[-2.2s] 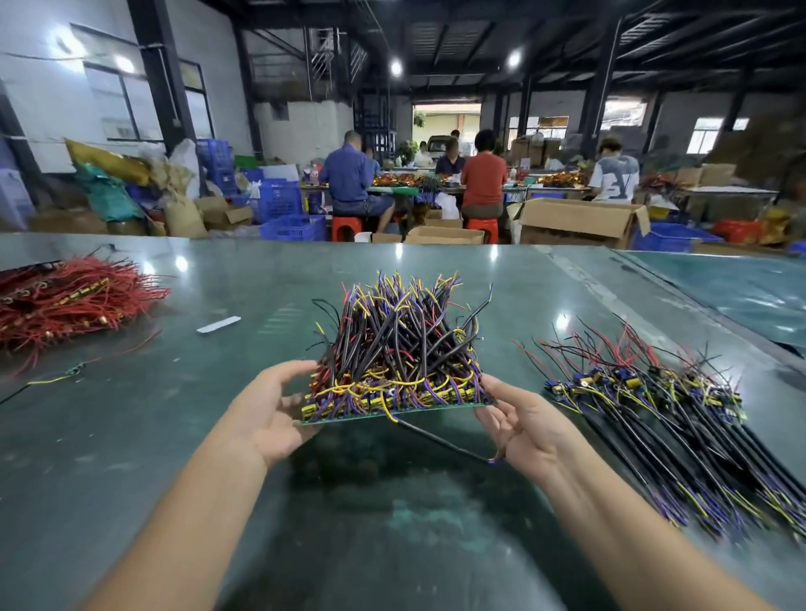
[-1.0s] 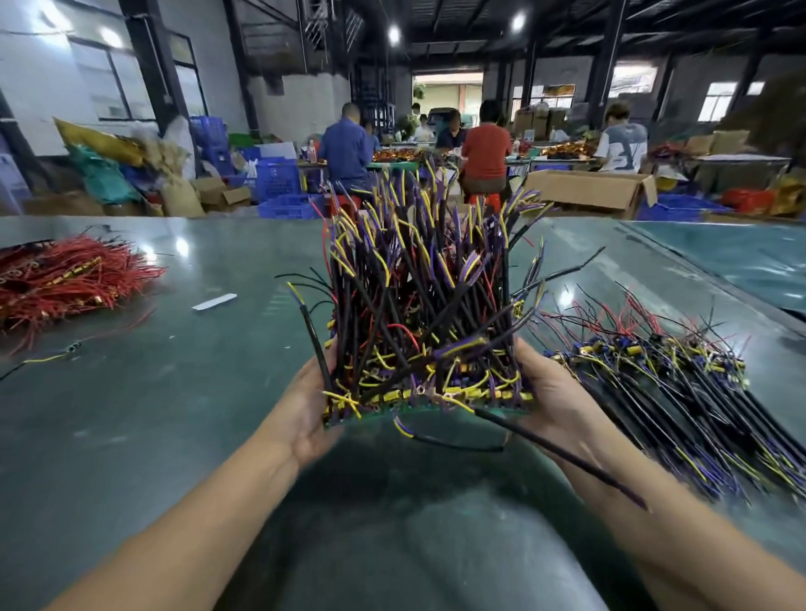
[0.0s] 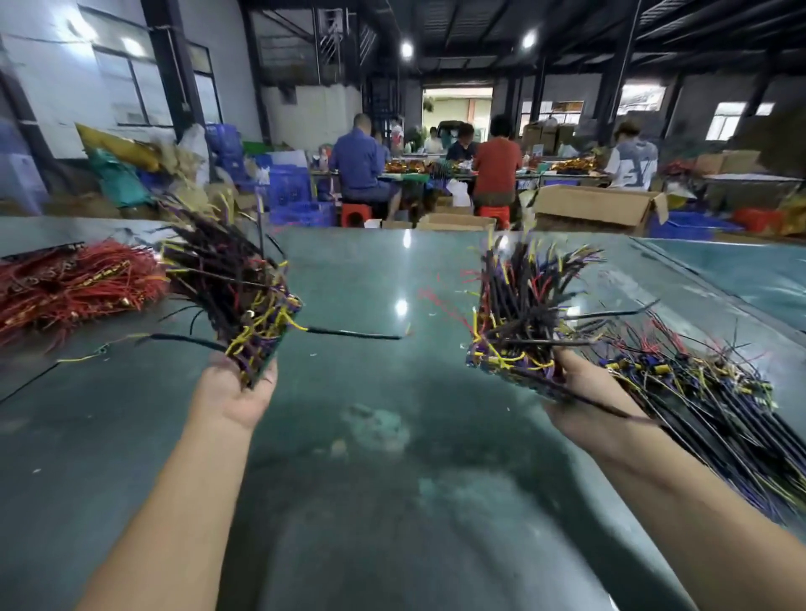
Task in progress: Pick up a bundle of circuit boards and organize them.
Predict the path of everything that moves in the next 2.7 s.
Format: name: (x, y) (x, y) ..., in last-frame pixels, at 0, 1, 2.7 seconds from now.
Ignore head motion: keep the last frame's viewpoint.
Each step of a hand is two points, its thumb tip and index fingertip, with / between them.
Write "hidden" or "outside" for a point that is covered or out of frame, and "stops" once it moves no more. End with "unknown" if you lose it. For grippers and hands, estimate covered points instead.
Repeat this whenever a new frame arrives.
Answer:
bundle of wired circuit boards: (236, 296) (384, 298) (456, 362)
large wired circuit board panel: (523, 315) hidden (401, 295)
left hand: (247, 344)/(246, 327) (375, 315)/(366, 302) unknown
right hand: (540, 345)/(535, 351) (529, 398)/(508, 401) (537, 372)/(506, 375)

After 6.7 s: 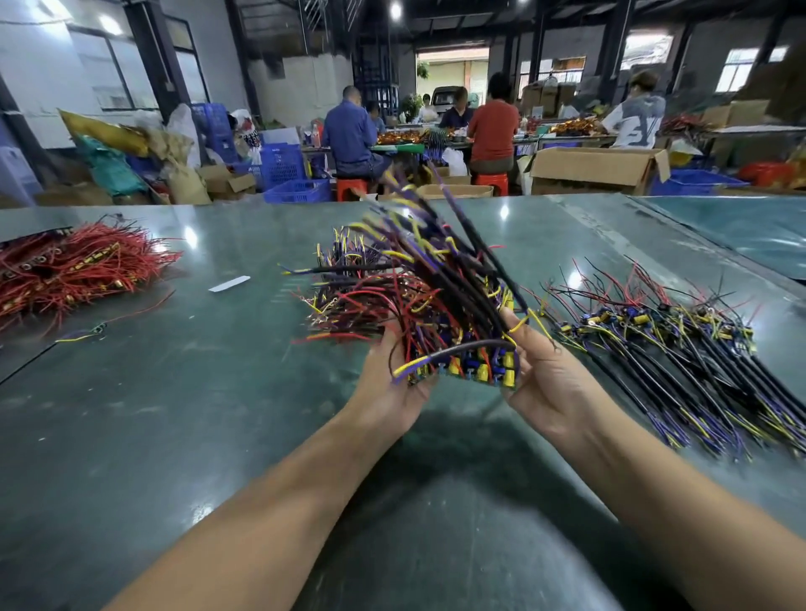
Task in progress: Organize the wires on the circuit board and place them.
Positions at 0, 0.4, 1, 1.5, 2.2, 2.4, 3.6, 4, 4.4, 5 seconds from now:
bundle of wired circuit boards: (435, 309) (401, 304) (235, 325) (236, 326) (344, 302) (395, 316) (499, 330) (526, 313) (529, 318) (491, 334)
wired circuit board section: hidden hidden (496, 200) (326, 276) (311, 277) stops
wired circuit board strip: hidden hidden hidden hidden hidden hidden (417, 311) (317, 296) (306, 309) (312, 322)
left hand: (406, 322)/(422, 324) (380, 318)/(391, 325) (248, 292)/(269, 315) (259, 293)/(278, 317) (375, 297)/(374, 311) (425, 350)/(427, 347) (389, 303)/(415, 323) (288, 314)/(315, 311) (318, 334)/(282, 349) (457, 344)/(471, 350)
right hand: (502, 316)/(483, 315) (510, 304)/(489, 304) (539, 212)/(539, 208) (376, 296)/(381, 294) (405, 309)/(387, 305) (445, 320)/(424, 331) (466, 359)/(464, 349) (499, 343)/(493, 330) (499, 344)/(498, 340) (476, 355)/(464, 358)

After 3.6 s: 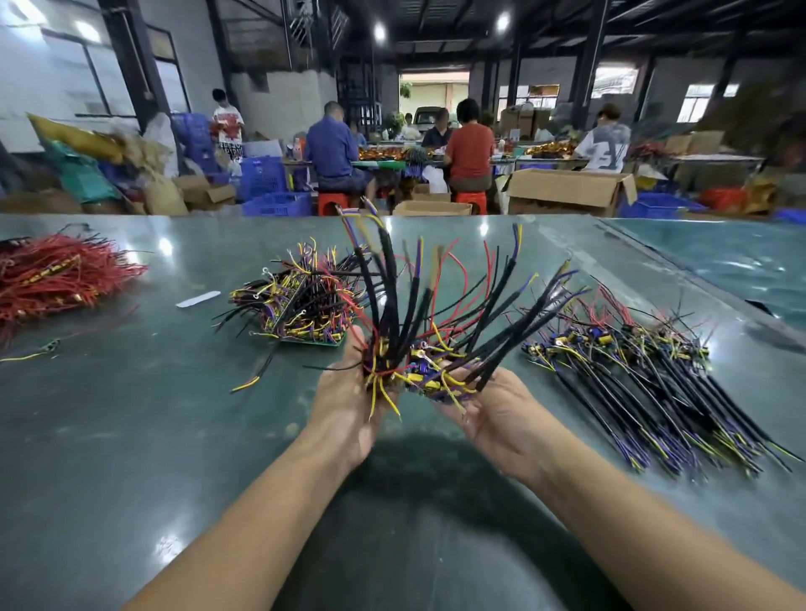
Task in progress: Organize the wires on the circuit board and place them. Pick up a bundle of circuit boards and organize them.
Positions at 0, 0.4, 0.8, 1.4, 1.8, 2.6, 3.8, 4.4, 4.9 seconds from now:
bundle of wired circuit boards: (466, 353) (493, 335) (496, 340) (460, 356) (448, 363) (425, 375) (417, 380) (426, 388) (425, 389)
wired circuit board strip: (384, 334) (284, 316) (274, 328) (276, 344) stops
left hand: (357, 324)/(383, 345) (254, 334)/(282, 331) (286, 354)/(249, 369) (425, 366)/(439, 372) (431, 378)/(449, 385) (435, 393)/(435, 369) (416, 367)/(429, 369) (437, 378)/(445, 379) (425, 357)/(439, 376)
right hand: (433, 382)/(431, 373) (466, 365)/(461, 353) (466, 366)/(466, 362) (445, 377)/(433, 380) (442, 386)/(431, 383) (446, 390)/(434, 388) (463, 370)/(437, 372) (437, 396)/(436, 388) (440, 380)/(436, 385)

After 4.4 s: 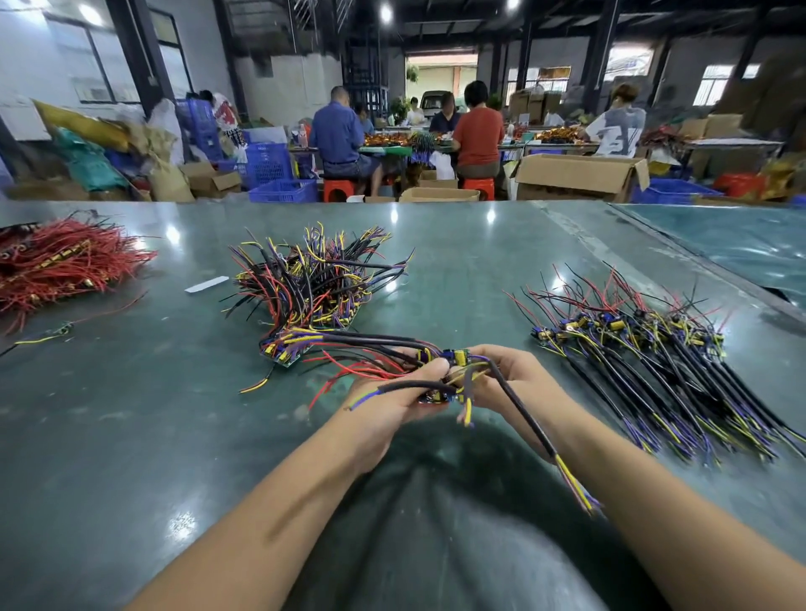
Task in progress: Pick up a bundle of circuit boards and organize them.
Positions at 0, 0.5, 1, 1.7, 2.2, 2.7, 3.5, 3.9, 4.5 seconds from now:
bundle of wired circuit boards: (435, 372) (433, 373) (432, 377) (435, 382) (443, 385) (444, 387) (439, 356) (445, 366) (446, 375)
left hand: (445, 362)/(454, 363) (434, 341)/(448, 360) (437, 347)/(448, 362) (440, 376)/(461, 371) (444, 373)/(459, 365) (441, 379)/(461, 375) (441, 372)/(449, 367) (435, 376)/(442, 363) (429, 376)/(446, 368)
right hand: (446, 380)/(445, 372) (449, 364)/(445, 369) (454, 362)/(440, 367) (456, 367)/(444, 378) (459, 369)/(452, 377) (461, 370)/(446, 372) (460, 357)/(447, 358) (453, 387)/(446, 372) (457, 388)/(443, 380)

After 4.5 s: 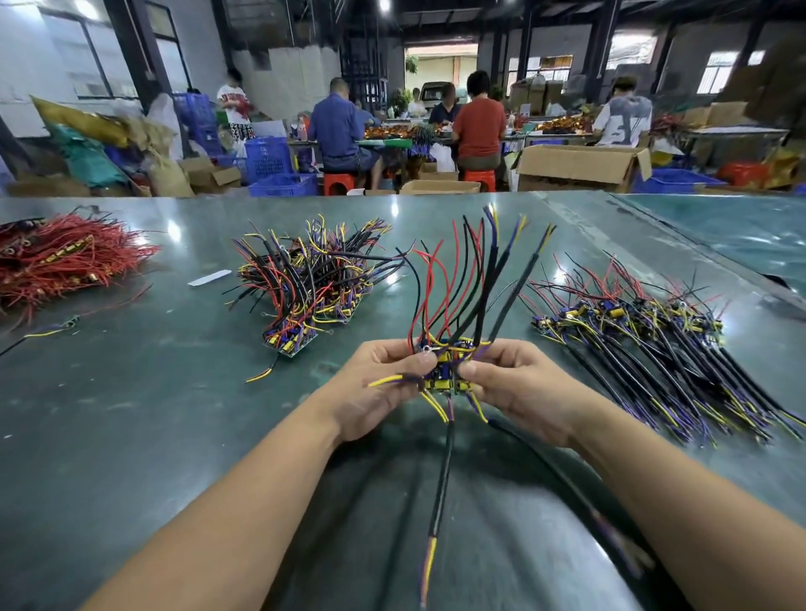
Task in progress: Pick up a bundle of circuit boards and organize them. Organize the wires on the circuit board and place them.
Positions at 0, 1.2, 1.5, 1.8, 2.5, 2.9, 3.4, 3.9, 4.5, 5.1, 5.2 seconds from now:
bundle of wired circuit boards: (448, 359) (360, 335) stops
small circuit board with wires: hidden (451, 364) (449, 365) (445, 365) (453, 361) (451, 354) (475, 342) (494, 328) (453, 350) (447, 355) (447, 357)
left hand: (431, 362)/(448, 355) (445, 349)/(448, 351) (438, 352)/(448, 358) (435, 351)/(447, 363) (433, 350)/(445, 355) (428, 341)/(445, 346) (383, 309)/(388, 306) (339, 301)/(348, 313) (444, 332)/(460, 353) (435, 345)/(452, 356) (435, 345)/(446, 360)
right hand: (459, 373)/(445, 365) (445, 372)/(442, 373) (456, 376)/(450, 376) (455, 374)/(446, 377) (462, 366)/(439, 366) (462, 360)/(437, 358) (483, 346)/(465, 349) (493, 328)/(486, 333) (455, 357)/(443, 354) (452, 363)/(438, 361) (451, 364)/(437, 362)

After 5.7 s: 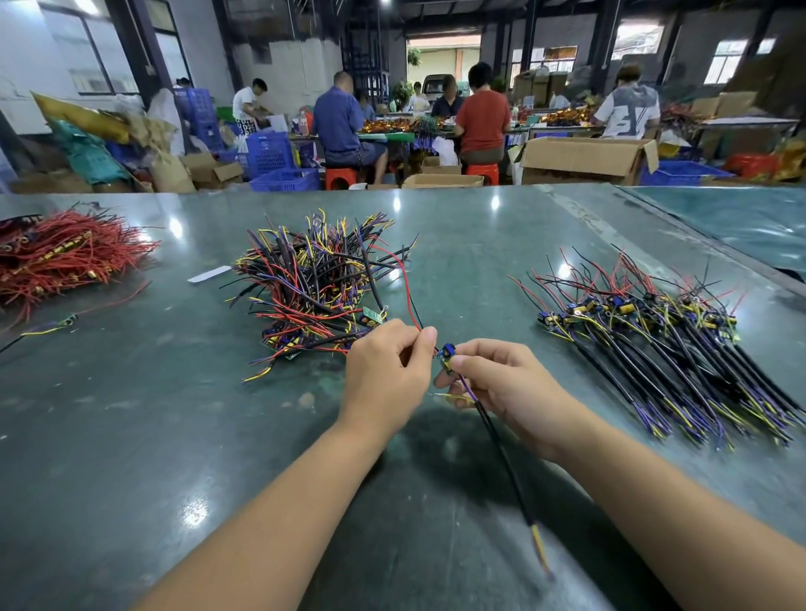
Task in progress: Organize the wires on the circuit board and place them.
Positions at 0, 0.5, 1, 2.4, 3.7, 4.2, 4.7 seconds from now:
small circuit board with wires: (447, 354) (449, 365) (462, 377) (430, 330) (445, 346) (424, 353) (403, 357)
left hand: (429, 326)/(413, 366) (395, 311)/(417, 320) (353, 297)/(378, 309) (417, 325)/(432, 319) (447, 343)/(455, 339) (445, 365)/(441, 356) (417, 369)/(421, 362)
right hand: (448, 363)/(440, 367) (451, 370)/(445, 377) (465, 386)/(462, 392) (468, 342)/(459, 363) (466, 346)/(478, 366) (473, 355)/(480, 377) (466, 366)/(501, 388)

